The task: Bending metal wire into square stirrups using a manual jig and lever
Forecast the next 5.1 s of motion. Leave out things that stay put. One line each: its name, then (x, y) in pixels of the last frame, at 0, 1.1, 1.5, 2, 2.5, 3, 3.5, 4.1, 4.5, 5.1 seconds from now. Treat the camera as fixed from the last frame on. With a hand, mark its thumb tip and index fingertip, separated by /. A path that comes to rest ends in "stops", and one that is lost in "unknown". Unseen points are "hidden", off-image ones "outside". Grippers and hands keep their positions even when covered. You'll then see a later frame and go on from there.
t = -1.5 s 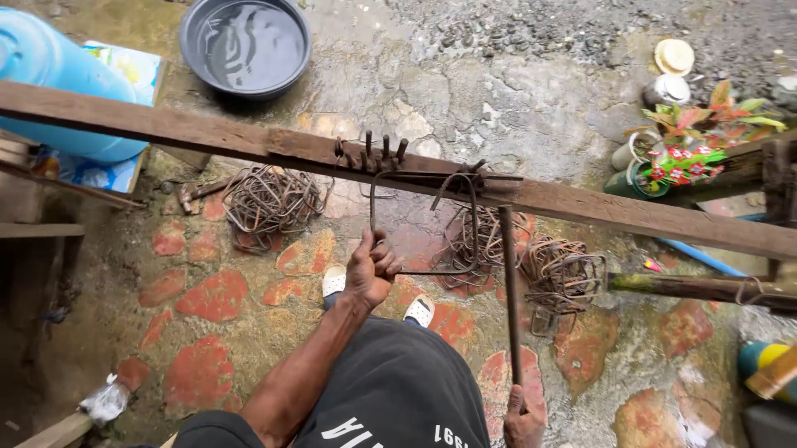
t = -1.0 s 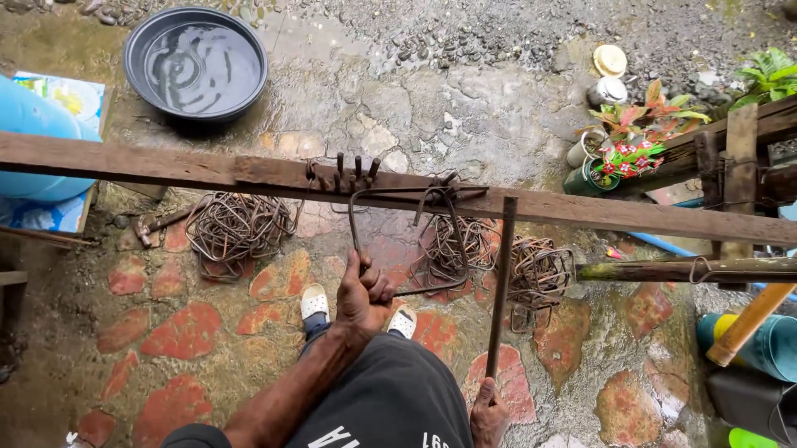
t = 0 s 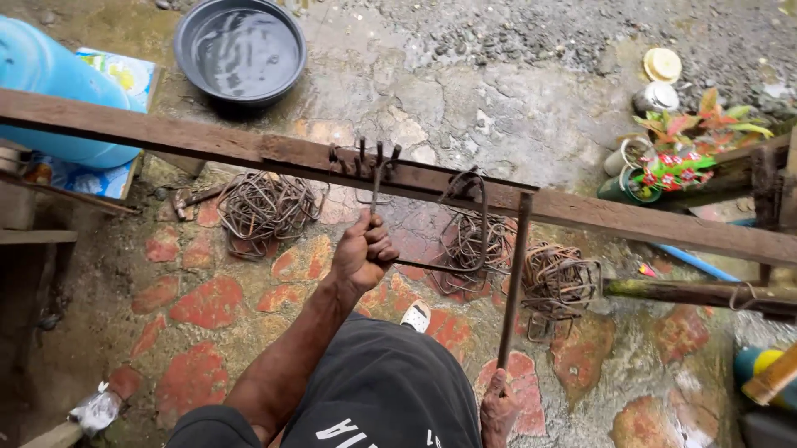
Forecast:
square bent rebar stirrup: (430, 217) (421, 219) (419, 219) (419, 219) (414, 220) (414, 219) (417, 218) stops
rusty metal pipe lever: (511, 305) (524, 330) (532, 335) (575, 340) (575, 299) (652, 250) (652, 225) (642, 216) (633, 213) (632, 225)
right hand: (505, 371)/(491, 401) (524, 392)/(518, 417) (537, 398)/(538, 405) (584, 376)/(591, 404) (592, 333)/(595, 343) (673, 265)/(695, 258) (679, 241)/(692, 233) (663, 227)/(677, 223) (654, 226)/(668, 220) (662, 235)/(660, 235)

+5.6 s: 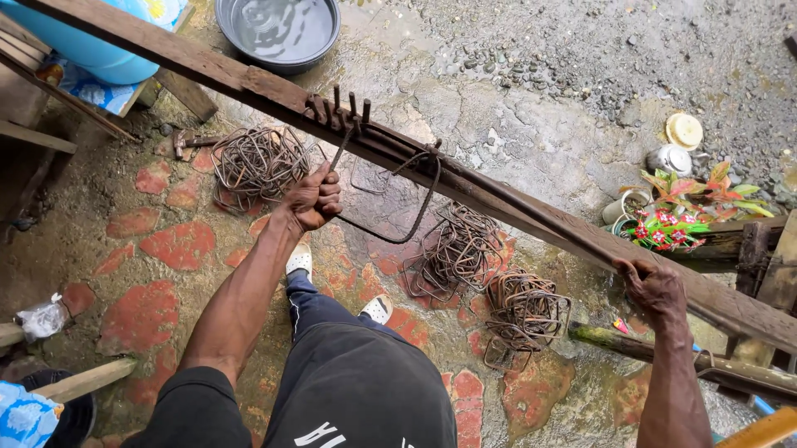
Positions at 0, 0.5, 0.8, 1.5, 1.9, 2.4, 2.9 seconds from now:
rusty metal pipe lever: (588, 245) (585, 250) (591, 250) (584, 246) (582, 251) (568, 275) (554, 299)
right hand: (618, 261)/(618, 274) (624, 294)/(640, 295) (663, 298)/(684, 319) (665, 300)/(682, 320) (663, 293)/(669, 317) unknown

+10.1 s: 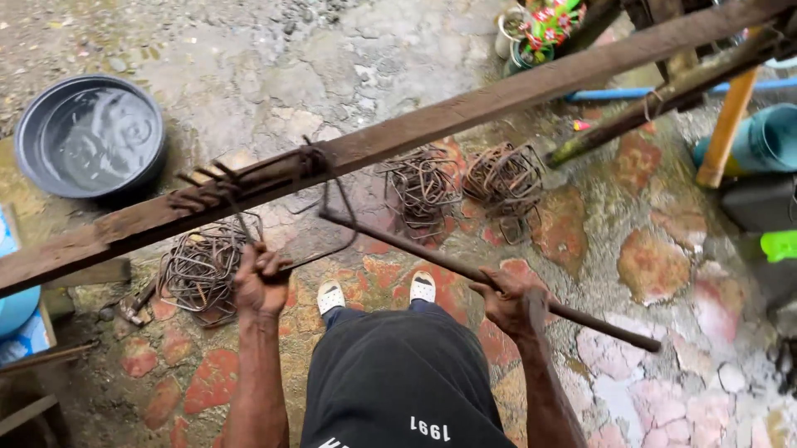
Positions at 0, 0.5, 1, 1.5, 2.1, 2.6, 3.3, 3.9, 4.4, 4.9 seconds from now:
square bent rebar stirrup: (303, 214) (268, 215) (270, 209) (270, 210) (275, 216) (262, 212) (311, 230) (305, 310) (306, 206) (279, 210)
rusty metal pipe lever: (488, 280) (454, 267) (500, 287) (485, 287) (485, 289) (491, 265) (529, 303) (542, 376) (514, 347) (453, 304)
left hand: (245, 244)/(257, 242) (225, 235)/(235, 236) (226, 234)/(236, 238) (226, 233)/(235, 237) (233, 236)/(244, 241) (223, 238)/(226, 240) (305, 238)/(312, 253) (307, 298)/(314, 296) (276, 234)/(272, 239) (276, 415)/(283, 421)
right hand: (473, 282)/(482, 271) (457, 279)/(462, 265) (474, 287)/(481, 270) (465, 289)/(472, 275) (468, 288)/(468, 279) (490, 278)/(495, 262) (515, 298)/(519, 292) (537, 374)/(543, 394) (516, 351)/(522, 361) (478, 353)/(482, 356)

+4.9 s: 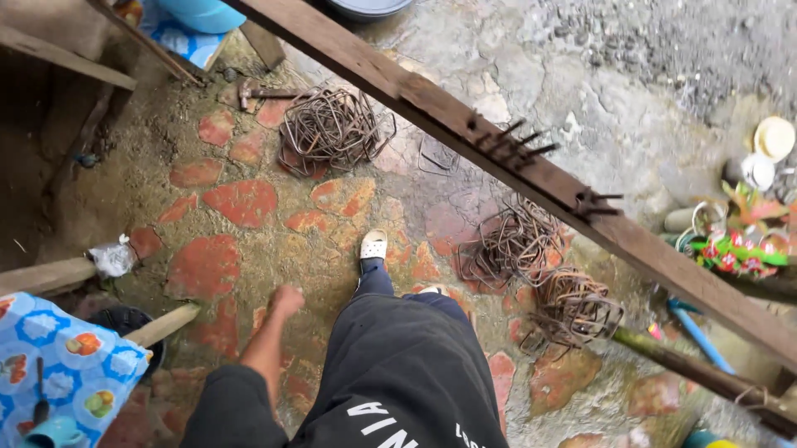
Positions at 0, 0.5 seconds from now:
rusty metal pipe lever: (495, 359) (491, 289)
right hand: (481, 411)/(476, 413) (490, 300)/(496, 308)

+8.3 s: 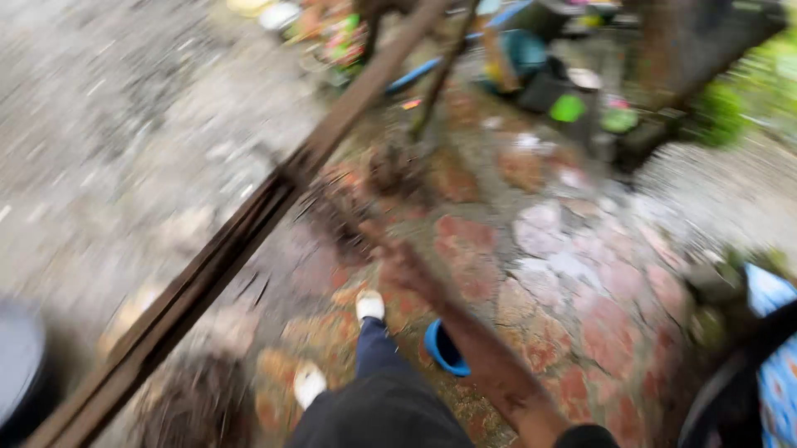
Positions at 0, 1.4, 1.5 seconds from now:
right hand: (381, 261)/(364, 226) (398, 239)/(384, 208) (398, 239)/(384, 210)

